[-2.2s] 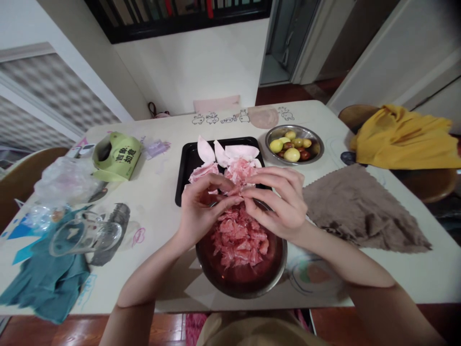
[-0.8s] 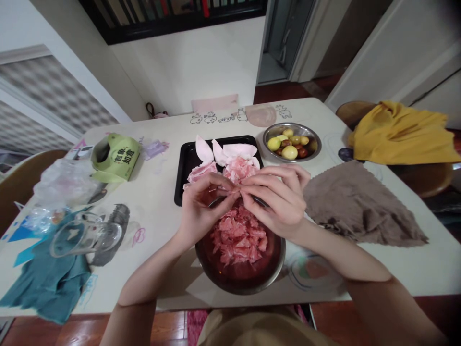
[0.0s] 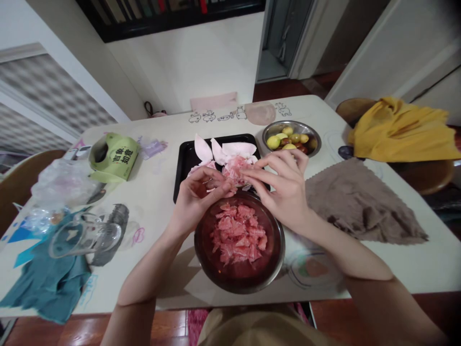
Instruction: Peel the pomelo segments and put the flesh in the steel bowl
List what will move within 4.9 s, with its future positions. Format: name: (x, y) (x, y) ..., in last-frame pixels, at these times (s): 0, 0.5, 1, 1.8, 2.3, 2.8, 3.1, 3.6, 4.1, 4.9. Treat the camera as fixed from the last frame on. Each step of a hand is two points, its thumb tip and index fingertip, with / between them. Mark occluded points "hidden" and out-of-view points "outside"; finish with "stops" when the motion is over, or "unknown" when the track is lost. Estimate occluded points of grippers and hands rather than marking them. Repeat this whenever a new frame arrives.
small piece of pink pomelo flesh: (229, 186) (228, 180) (227, 180) (224, 179) (223, 179) (224, 180) (228, 182) (231, 187) (237, 188) (233, 193)
left hand: (233, 186)/(224, 182) (232, 183)/(223, 171) (231, 183)/(226, 168) (220, 176)/(228, 174) (219, 176)/(226, 175) (225, 182)/(229, 167) (234, 188)/(233, 172) (235, 191)/(234, 185) (237, 196)/(236, 189) (236, 195)/(239, 190)
right hand: (246, 174)/(241, 174) (240, 172)/(231, 168) (233, 177)/(231, 176) (239, 172)/(236, 173) (239, 173)/(236, 175) (239, 174)/(236, 174) (236, 179)/(236, 178) (243, 187)/(238, 190) (248, 186)/(242, 188) (243, 194)/(236, 194)

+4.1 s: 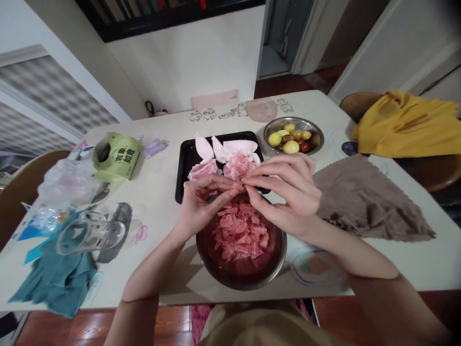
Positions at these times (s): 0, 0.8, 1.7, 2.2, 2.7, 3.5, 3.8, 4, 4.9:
small piece of pink pomelo flesh: (238, 185) (234, 191) (239, 195) (243, 203) (243, 205) (235, 205) (233, 205) (222, 181) (227, 193)
left hand: (238, 194)/(237, 187) (236, 192)/(240, 188) (227, 208)/(243, 201) (235, 218)/(250, 213) (232, 220)/(244, 211) (232, 204)/(245, 207) (237, 203)/(243, 201) (227, 185)/(232, 177) (237, 199)/(232, 183)
right hand: (248, 183)/(243, 185) (244, 191)/(236, 191) (246, 199)/(243, 203) (244, 206)/(248, 208) (251, 196)/(250, 201) (248, 160)/(243, 163) (243, 161)/(241, 164) (236, 179)/(233, 180) (231, 199)/(231, 198)

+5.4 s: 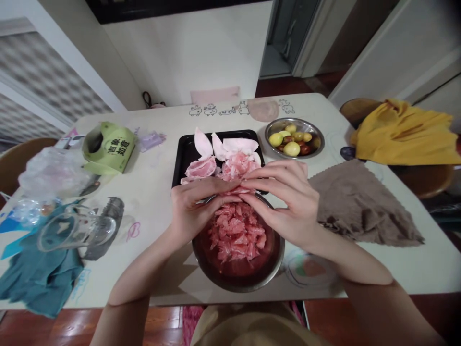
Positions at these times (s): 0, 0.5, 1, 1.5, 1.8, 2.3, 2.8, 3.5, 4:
small piece of pink pomelo flesh: (238, 190) (240, 193) (242, 198) (243, 202) (232, 195) (240, 199) (241, 201) (237, 198) (230, 196)
left hand: (238, 199)/(241, 186) (236, 202)/(242, 191) (237, 207)/(243, 196) (240, 212)/(242, 202) (229, 202)/(232, 194) (234, 208)/(243, 197) (234, 212)/(246, 202) (233, 204)/(240, 197) (231, 197)/(234, 190)
right hand: (245, 191)/(241, 187) (253, 192)/(251, 196) (250, 197)/(252, 201) (247, 202)/(249, 206) (244, 212)/(247, 216) (247, 203)/(247, 204) (245, 199)/(248, 204) (245, 194)/(243, 201) (250, 198)/(249, 204)

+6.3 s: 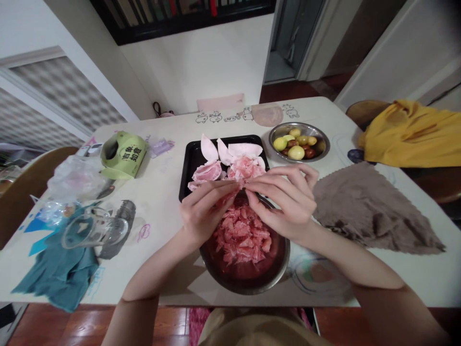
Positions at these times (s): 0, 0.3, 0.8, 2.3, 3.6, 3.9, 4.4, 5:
small piece of pink pomelo flesh: (236, 189) (242, 195) (247, 202) (236, 215) hidden hidden hidden hidden
pomelo segment with pale pink pith: (194, 185) (194, 185) (194, 185) (194, 185) (207, 189) (205, 188) (214, 169) (234, 173)
left hand: (234, 194)/(242, 188) (230, 206)/(244, 195) (236, 217)/(254, 203) (240, 219)/(240, 218) (208, 178)/(206, 172) (206, 193)/(196, 179) (212, 174)/(206, 168) (236, 185)/(235, 164)
right hand: (250, 187)/(246, 190) (247, 192)/(247, 192) (252, 197)/(249, 200) (251, 163)/(246, 168) (250, 166)/(246, 169) (249, 168)/(245, 170) (238, 178)/(237, 171) (242, 182)/(235, 165)

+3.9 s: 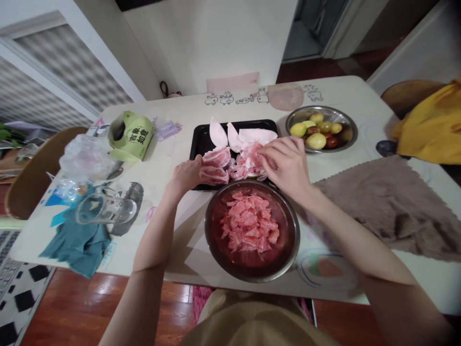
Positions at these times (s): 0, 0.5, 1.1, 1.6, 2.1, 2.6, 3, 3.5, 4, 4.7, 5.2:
pomelo segment with pale pink pith: (213, 175) (225, 156) (245, 159) (243, 166) (246, 173) (247, 180) (243, 181) (241, 178) (245, 187) (246, 168) (255, 165)
left hand: (214, 180)/(203, 166) (222, 161)/(215, 153) (248, 173)/(247, 150) (245, 173)/(246, 152) (257, 183)/(253, 156) (260, 191)/(262, 168) (254, 194)/(255, 174) (251, 187)/(248, 164) (257, 197)/(257, 172) (251, 174)/(246, 165) (253, 182)/(248, 157)
right hand: (263, 156)/(258, 158) (250, 166)/(249, 159) (255, 171)/(249, 151) (253, 176)/(248, 148) (252, 184)/(248, 158) (250, 194)/(246, 172) (250, 195)/(243, 180) (250, 188)/(240, 170) (249, 198)/(244, 177) (267, 176)/(261, 151) (259, 180)/(273, 143)

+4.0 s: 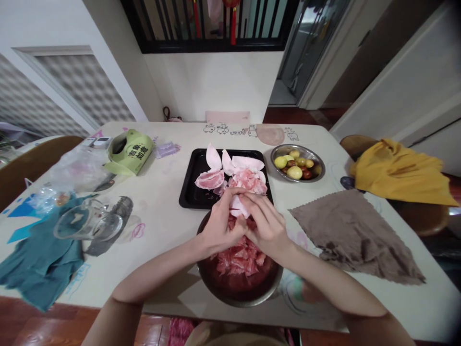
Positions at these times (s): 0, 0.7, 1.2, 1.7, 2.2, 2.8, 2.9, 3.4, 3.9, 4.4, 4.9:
pomelo segment with pale pink pith: (238, 206) (240, 189) (248, 187) (243, 195) (241, 187) (241, 191) (239, 191) (243, 185) (238, 188) (241, 185) (236, 188)
left hand: (247, 215)/(248, 194) (243, 195)/(239, 187) (245, 202)/(241, 181) (241, 207)/(239, 189) (240, 199)/(237, 179) (241, 201)/(239, 180) (240, 202)/(238, 181) (245, 199)/(244, 183) (238, 201)/(237, 179) (243, 197)/(241, 179) (237, 198)/(236, 178)
right hand: (241, 216)/(237, 197) (257, 197)/(253, 176) (249, 201)/(262, 171) (243, 207)/(249, 183) (240, 201)/(248, 172) (242, 201)/(246, 174) (240, 202)/(244, 176) (245, 196)/(247, 169) (236, 201)/(241, 174) (242, 196)/(243, 171) (237, 197)/(237, 172)

